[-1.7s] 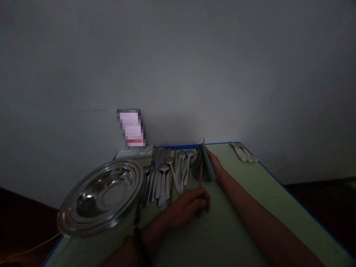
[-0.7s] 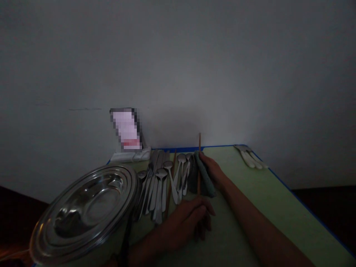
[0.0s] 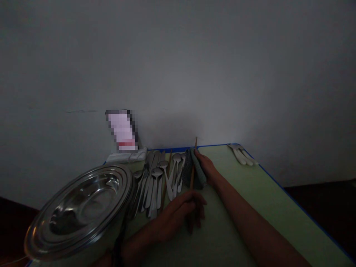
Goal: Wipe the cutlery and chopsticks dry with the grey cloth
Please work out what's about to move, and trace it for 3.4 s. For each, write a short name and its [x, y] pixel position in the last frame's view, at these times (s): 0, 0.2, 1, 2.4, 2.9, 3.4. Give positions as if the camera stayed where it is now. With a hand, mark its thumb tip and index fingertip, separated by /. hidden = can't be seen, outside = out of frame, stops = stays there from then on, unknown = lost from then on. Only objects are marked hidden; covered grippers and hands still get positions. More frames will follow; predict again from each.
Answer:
grey cloth: [195, 169] [195, 169] [198, 173] [211, 160] [191, 177] [218, 160]
wooden chopstick: [194, 168] [193, 168] [195, 167] [201, 176] [190, 162] [206, 184]
left hand: [196, 205]/[204, 207] [197, 199]/[204, 203] [200, 199]/[190, 195] [194, 194]/[195, 206] [193, 194]/[195, 195] [198, 210]/[197, 219]
right hand: [194, 150]/[187, 155] [194, 150]/[188, 154] [195, 153]/[189, 157] [211, 146]/[211, 152] [187, 159]/[190, 165] [222, 146]/[222, 153]

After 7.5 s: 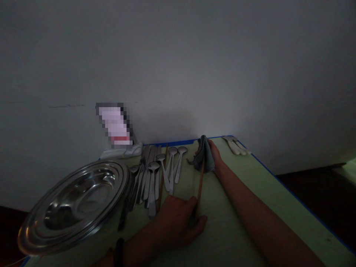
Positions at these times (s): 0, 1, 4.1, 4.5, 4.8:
wooden chopstick: [201, 178] [200, 179] [201, 170] [205, 174] [204, 172]
left hand: [204, 218]/[195, 215] [200, 217]/[195, 215] [197, 207]/[206, 206] [196, 222]/[206, 216] [200, 214]/[209, 199]

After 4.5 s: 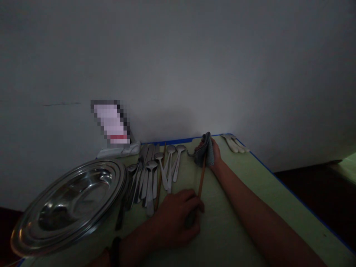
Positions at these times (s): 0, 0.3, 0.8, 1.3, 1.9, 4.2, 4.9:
grey cloth: [204, 151] [202, 151] [194, 156] [190, 173] [189, 175] [196, 163] [189, 181]
wooden chopstick: [203, 173] [202, 171] [195, 158] [191, 145] [188, 146] [182, 146] [219, 134]
left hand: [194, 220]/[204, 214] [198, 213]/[207, 198] [192, 189]/[192, 199] [189, 182]/[191, 193] [189, 181]/[190, 194] [183, 181]/[184, 195] [192, 186]/[196, 193]
right hand: [209, 134]/[204, 141] [206, 134]/[201, 141] [195, 140]/[190, 144] [185, 167]/[183, 165] [183, 165]/[182, 166] [192, 138]/[186, 140] [209, 125]/[204, 135]

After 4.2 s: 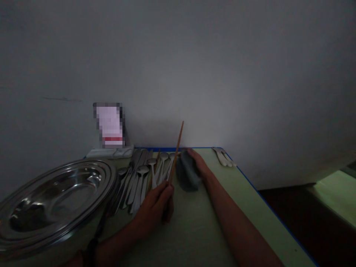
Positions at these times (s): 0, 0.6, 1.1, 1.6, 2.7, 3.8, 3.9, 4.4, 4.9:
grey cloth: [187, 171] [179, 187] [183, 194] [183, 194] [183, 194] [183, 194] [183, 194] [182, 186] [184, 181]
wooden chopstick: [176, 154] [210, 146] [217, 165] [217, 168] [223, 172] [229, 173] stops
left hand: [173, 187]/[172, 202] [182, 193]/[184, 202] [184, 201]/[186, 207] [184, 203]/[186, 210] [184, 206]/[186, 212] [168, 201]/[163, 183] [169, 201]/[164, 183] [171, 200]/[164, 179] [151, 198]/[161, 190]
right hand: [186, 148]/[179, 150] [202, 137]/[197, 146] [216, 167]/[216, 162] [215, 168]/[216, 165] [221, 171]/[223, 172] [191, 179]/[193, 182] [190, 183]/[192, 184] [184, 190]/[180, 173] [186, 182]/[182, 169]

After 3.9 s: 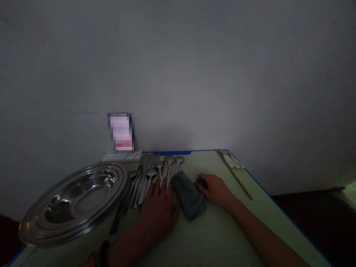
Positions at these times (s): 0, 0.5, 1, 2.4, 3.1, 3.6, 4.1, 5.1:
grey cloth: [189, 196] [187, 185] [189, 180] [187, 179] [209, 156] [203, 165] [201, 170] [192, 168]
wooden chopstick: [160, 176] [160, 176] [168, 176] [177, 170] [180, 166] [188, 159] [190, 162] [195, 169]
left hand: [176, 201]/[171, 184] [178, 201]/[171, 181] [159, 197]/[169, 191] [179, 198]/[178, 194] [177, 197]/[180, 190] [180, 197]/[184, 190] [182, 198]/[186, 193] [183, 205]/[190, 205]
right hand: [196, 184]/[199, 186] [190, 190]/[186, 174] [192, 183]/[188, 170] [188, 198]/[186, 177] [216, 158]/[209, 159] [217, 158]/[207, 159] [204, 169]/[207, 163] [199, 170]/[198, 167]

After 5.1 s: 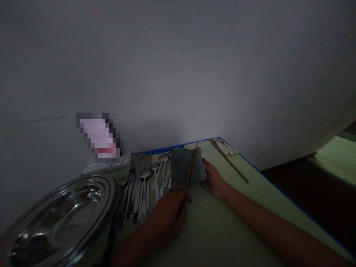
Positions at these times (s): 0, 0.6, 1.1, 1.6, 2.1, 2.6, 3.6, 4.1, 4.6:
grey cloth: [187, 168] [196, 169] [189, 163] [192, 166] [190, 166] [188, 169] [183, 174] [185, 173] [187, 172]
wooden chopstick: [190, 172] [193, 183] [190, 176] [190, 180] [188, 178] [187, 178] [181, 172] [191, 188] [184, 170]
left hand: [183, 205]/[190, 204] [191, 216]/[195, 217] [194, 221]/[198, 217] [194, 224]/[196, 223] [193, 220]/[197, 213] [195, 222]/[198, 215] [194, 220]/[196, 209] [199, 255]/[196, 240] [187, 212]/[191, 202]
right hand: [195, 165]/[193, 163] [196, 156]/[195, 160] [189, 145]/[186, 153] [187, 150]/[186, 154] [185, 151]/[185, 158] [183, 151]/[182, 158] [177, 156]/[177, 158] unknown

